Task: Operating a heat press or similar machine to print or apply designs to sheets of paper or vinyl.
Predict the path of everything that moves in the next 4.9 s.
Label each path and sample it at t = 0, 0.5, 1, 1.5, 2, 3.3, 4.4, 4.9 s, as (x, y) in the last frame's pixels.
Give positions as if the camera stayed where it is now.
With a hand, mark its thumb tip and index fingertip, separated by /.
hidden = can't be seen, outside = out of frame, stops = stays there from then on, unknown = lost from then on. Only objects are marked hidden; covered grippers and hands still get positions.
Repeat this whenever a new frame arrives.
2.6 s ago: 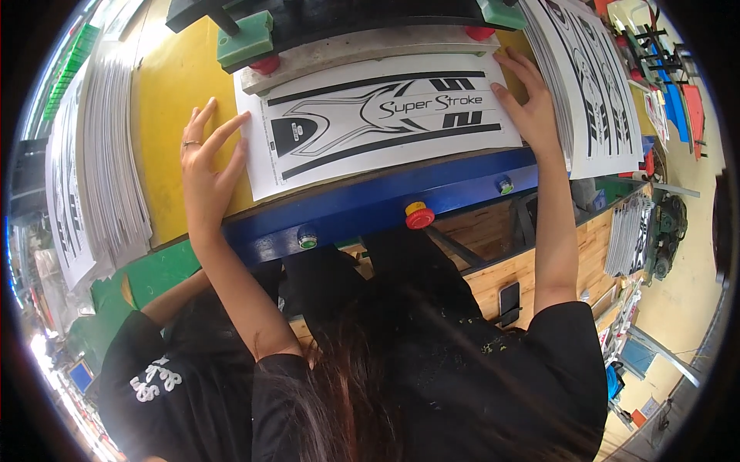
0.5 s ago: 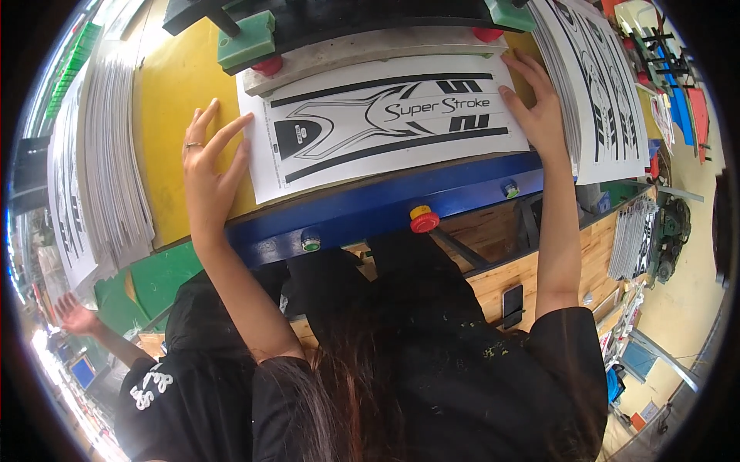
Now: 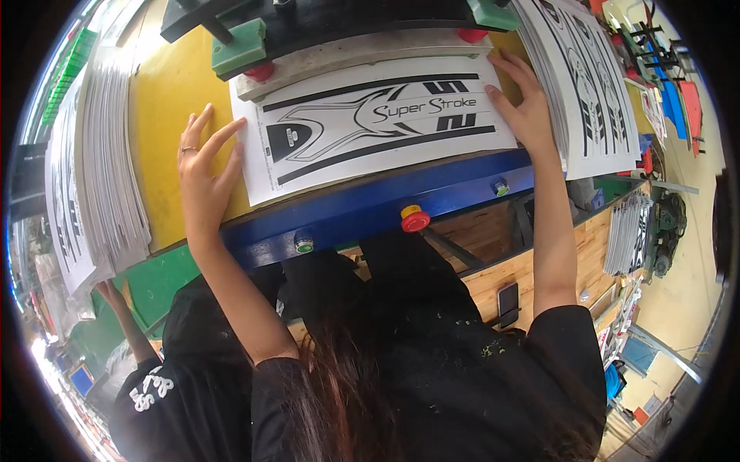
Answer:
left hand: (234, 147)/(237, 121) (237, 147)/(240, 122) (234, 147)/(238, 121) (226, 147)/(226, 122) (239, 164)/(226, 135) (305, 249)/(272, 223) (364, 243)/(359, 230) (363, 240)/(360, 232)

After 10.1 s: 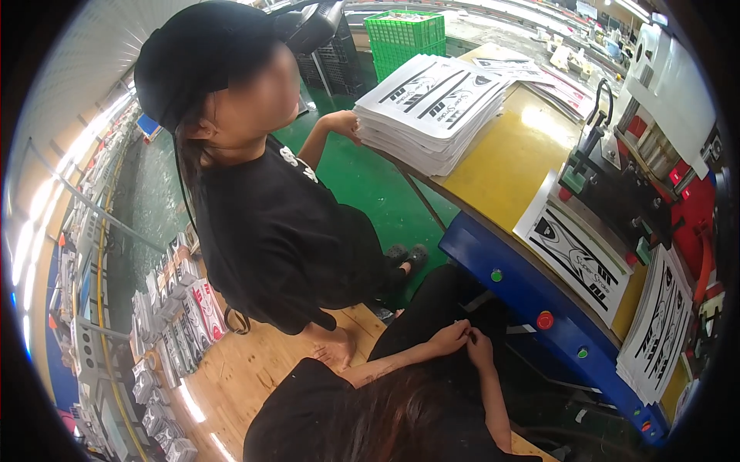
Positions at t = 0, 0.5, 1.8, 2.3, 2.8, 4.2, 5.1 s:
left hand: (465, 336)/(465, 331) (466, 336)/(468, 331) (467, 338)/(466, 332) (467, 336)/(467, 330) (465, 337)/(464, 331) (470, 337)/(473, 331) (520, 224)/(515, 215)
right hand: (467, 335)/(466, 331) (468, 334)/(468, 331) (468, 335)/(468, 332) (468, 334)/(468, 330) (465, 335)/(466, 330) (473, 338)/(473, 331) (606, 305)/(612, 302)

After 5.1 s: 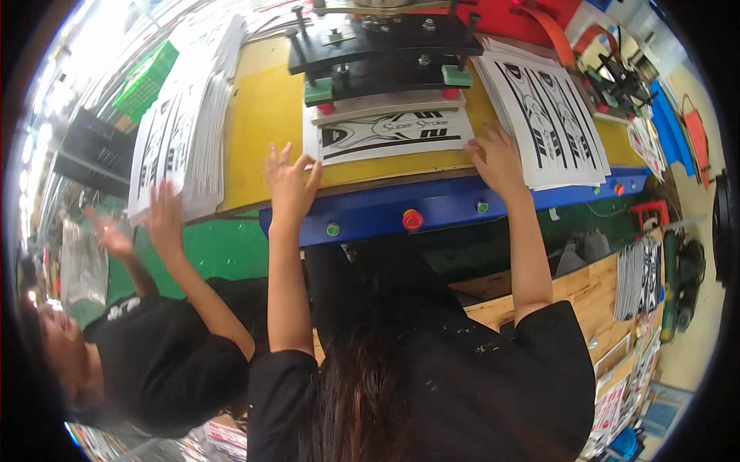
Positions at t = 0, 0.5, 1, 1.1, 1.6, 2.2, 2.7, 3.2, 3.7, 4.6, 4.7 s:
white sheet with black SuperStroke print: (387, 131) (387, 128) (392, 130) (390, 131) (393, 132) (397, 133) (394, 129) (403, 129) stops
left hand: (319, 166)/(311, 162) (318, 158)/(315, 140) stops
right hand: (469, 150)/(474, 141) (467, 140)/(470, 123) stops

